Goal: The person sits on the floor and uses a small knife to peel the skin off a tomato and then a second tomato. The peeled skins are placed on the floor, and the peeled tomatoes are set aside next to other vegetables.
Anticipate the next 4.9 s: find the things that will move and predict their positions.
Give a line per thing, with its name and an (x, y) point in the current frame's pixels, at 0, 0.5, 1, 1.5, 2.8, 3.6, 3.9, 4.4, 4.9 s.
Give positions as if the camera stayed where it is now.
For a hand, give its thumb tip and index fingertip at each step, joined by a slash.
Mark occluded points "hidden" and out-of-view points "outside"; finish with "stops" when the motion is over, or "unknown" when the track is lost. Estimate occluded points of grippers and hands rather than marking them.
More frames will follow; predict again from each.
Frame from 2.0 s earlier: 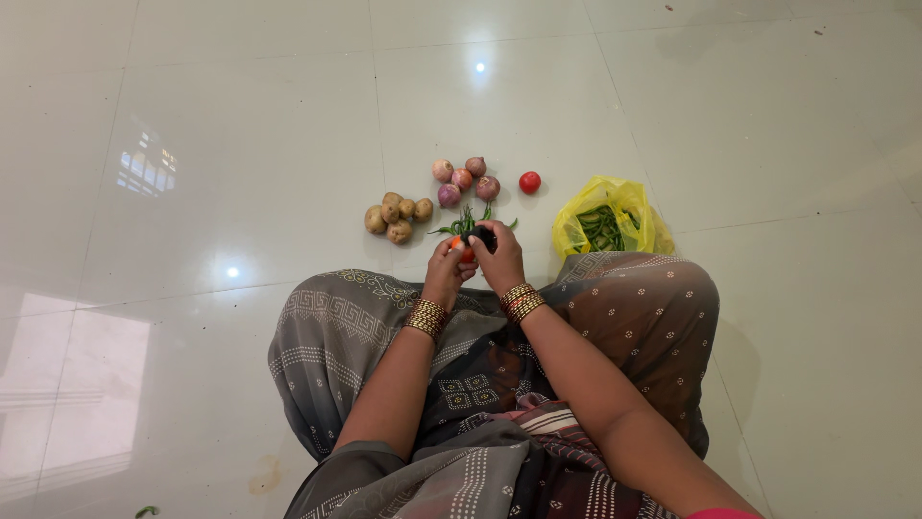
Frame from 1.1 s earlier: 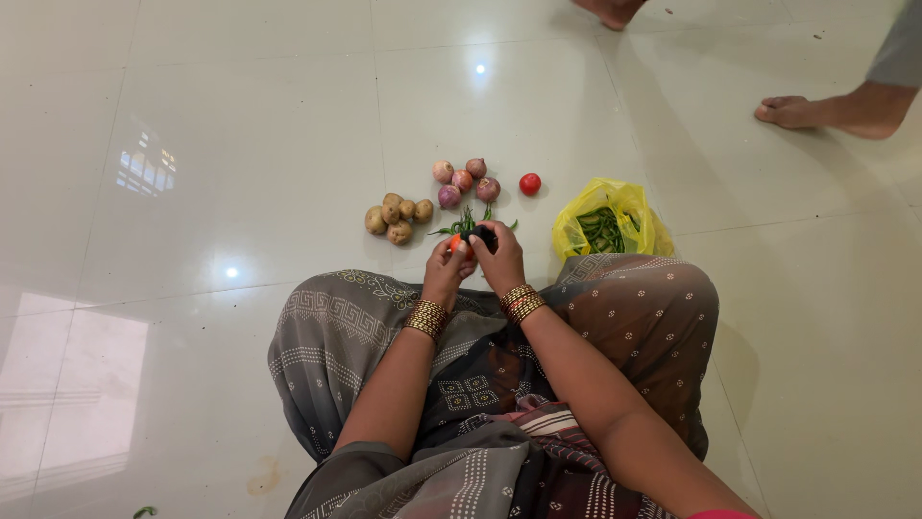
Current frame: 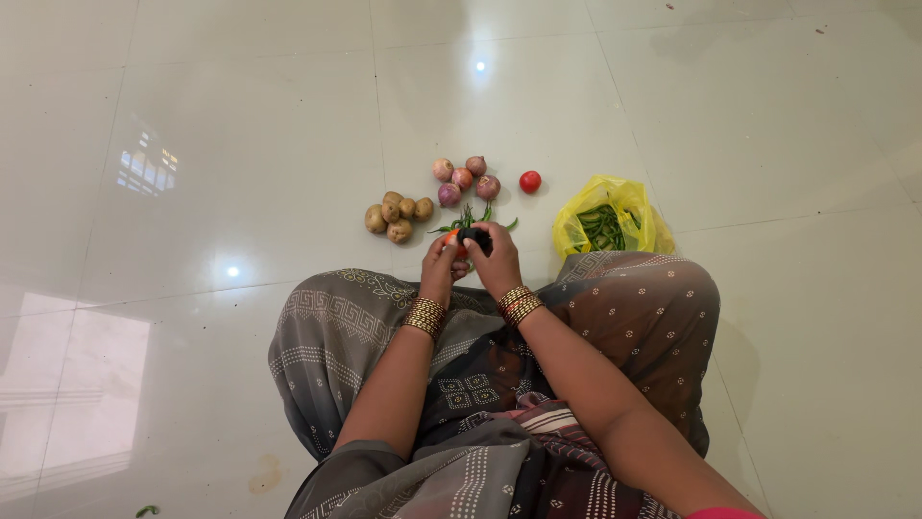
left hand: (452, 239)/(460, 233) (446, 236)/(457, 242) (468, 248)/(467, 233) (455, 241)/(458, 227) (449, 241)/(448, 227) (451, 242)/(448, 228) (465, 248)/(464, 231) (449, 241)/(452, 232) (451, 242)/(452, 234)

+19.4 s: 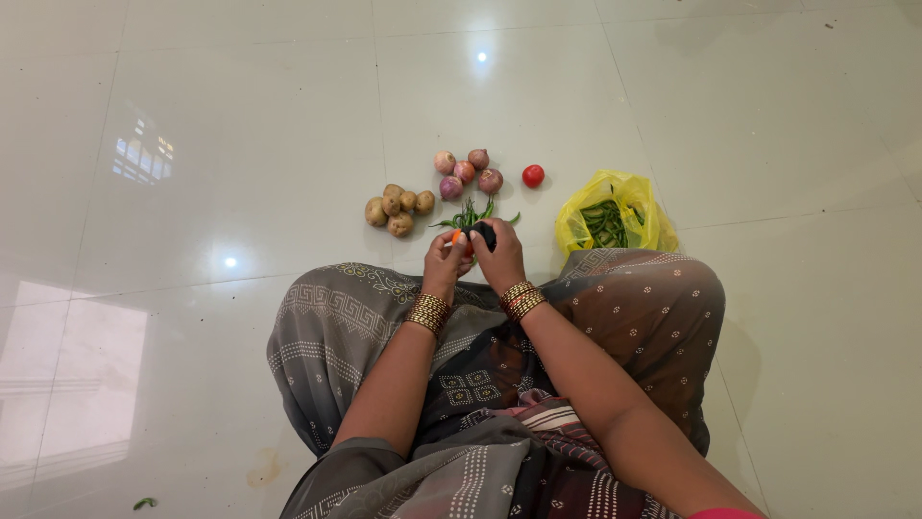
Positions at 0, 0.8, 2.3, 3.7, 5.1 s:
orange-red tomato: (461, 242) (461, 243) (462, 244) (476, 230) (520, 154)
small black scrubber: (483, 235) (483, 236) (485, 237) (485, 221) (576, 168)
left hand: (461, 236)/(461, 232) (464, 240)/(463, 232) (465, 242)/(462, 235) (461, 252)/(462, 247) (530, 362)/(538, 352)
right hand: (474, 232)/(483, 223) (474, 234)/(483, 225) (475, 235)/(484, 227) (473, 244)/(472, 219) (571, 169)/(574, 158)

